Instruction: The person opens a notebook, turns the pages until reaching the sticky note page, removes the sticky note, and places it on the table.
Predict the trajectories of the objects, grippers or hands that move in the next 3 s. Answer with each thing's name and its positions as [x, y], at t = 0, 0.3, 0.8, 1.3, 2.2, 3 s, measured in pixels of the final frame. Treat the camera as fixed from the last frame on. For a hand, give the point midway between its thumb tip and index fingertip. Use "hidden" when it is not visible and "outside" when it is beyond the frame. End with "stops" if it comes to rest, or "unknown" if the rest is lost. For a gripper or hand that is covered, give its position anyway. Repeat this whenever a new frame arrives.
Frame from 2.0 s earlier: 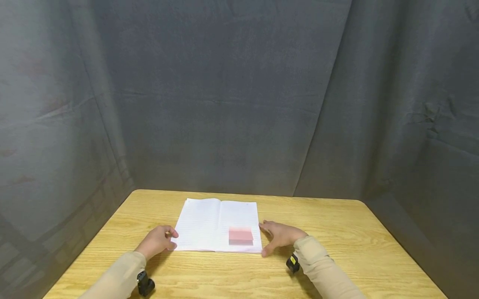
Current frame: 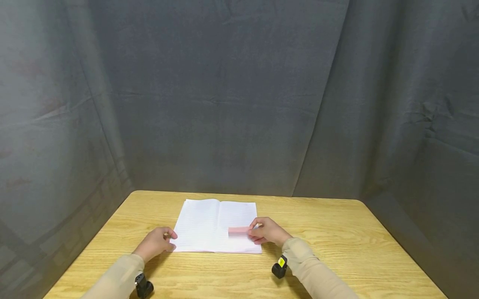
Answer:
pink sticky note: [239, 231] [240, 229] [241, 227] [241, 228] [242, 228] [264, 203]
right hand: [251, 235] [252, 234] [253, 235] [253, 236] [253, 237] [273, 214]

